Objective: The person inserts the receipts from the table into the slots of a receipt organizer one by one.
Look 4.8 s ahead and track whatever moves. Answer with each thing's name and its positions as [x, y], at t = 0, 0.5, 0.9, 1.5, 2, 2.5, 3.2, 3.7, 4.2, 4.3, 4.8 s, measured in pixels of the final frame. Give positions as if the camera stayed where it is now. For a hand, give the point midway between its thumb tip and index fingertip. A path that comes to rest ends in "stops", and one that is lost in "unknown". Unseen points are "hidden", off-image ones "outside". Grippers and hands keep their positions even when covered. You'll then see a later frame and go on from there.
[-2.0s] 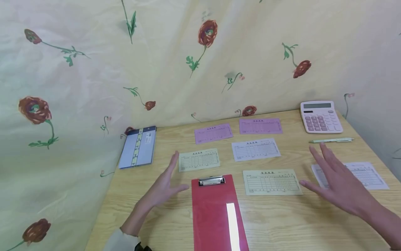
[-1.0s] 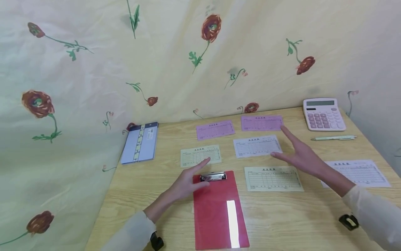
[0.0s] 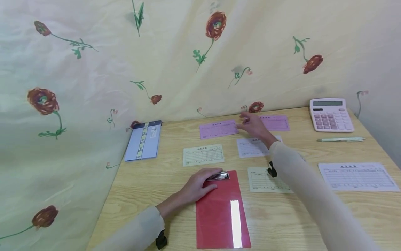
purple paper receipt: [219, 129] [219, 129] [219, 129] [220, 126] [222, 124] [220, 128] [222, 123] [229, 131] [238, 149] [239, 153] [254, 162]
right hand: [245, 120] [242, 120] [241, 121] [242, 121] [242, 121] [242, 120] [243, 113] [245, 118] [252, 135] [255, 139] [274, 149]

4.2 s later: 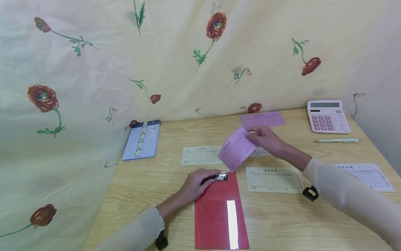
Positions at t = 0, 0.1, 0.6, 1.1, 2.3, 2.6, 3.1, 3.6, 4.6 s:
purple paper receipt: [237, 149] [238, 152] [252, 161] [257, 164] [231, 196] [226, 198] [222, 196] stops
right hand: [250, 135] [254, 139] [272, 149] [278, 153] [254, 185] [248, 186] [245, 186] stops

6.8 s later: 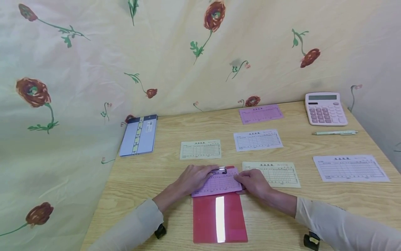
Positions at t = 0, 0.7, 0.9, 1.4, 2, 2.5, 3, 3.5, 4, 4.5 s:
right hand: [241, 178] [246, 168] [252, 160] [271, 138] [284, 115] [286, 108] [283, 108] [284, 109] [283, 110] [282, 112]

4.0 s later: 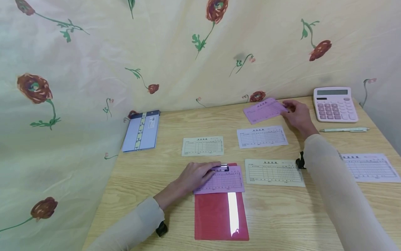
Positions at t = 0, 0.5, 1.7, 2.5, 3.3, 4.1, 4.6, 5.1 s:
purple paper receipt: [265, 110] [265, 110] [265, 110] [253, 118] [238, 174] [237, 191] stops
right hand: [289, 106] [289, 108] [289, 107] [275, 115] [263, 166] [260, 198] [261, 191] [262, 182]

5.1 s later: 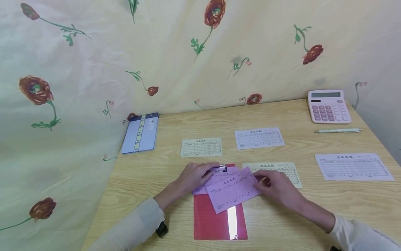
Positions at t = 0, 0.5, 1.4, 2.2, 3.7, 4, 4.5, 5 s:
purple paper receipt: [233, 190] [233, 191] [234, 193] [233, 190] [218, 185] stops
right hand: [259, 182] [257, 177] [258, 183] [258, 183] [244, 184] stops

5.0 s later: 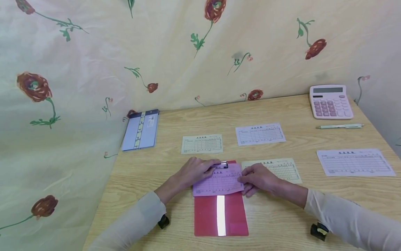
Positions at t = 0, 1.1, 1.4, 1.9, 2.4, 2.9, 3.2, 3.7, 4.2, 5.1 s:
right hand: [244, 181] [244, 181] [243, 181] [243, 181] [243, 179] [242, 173] stops

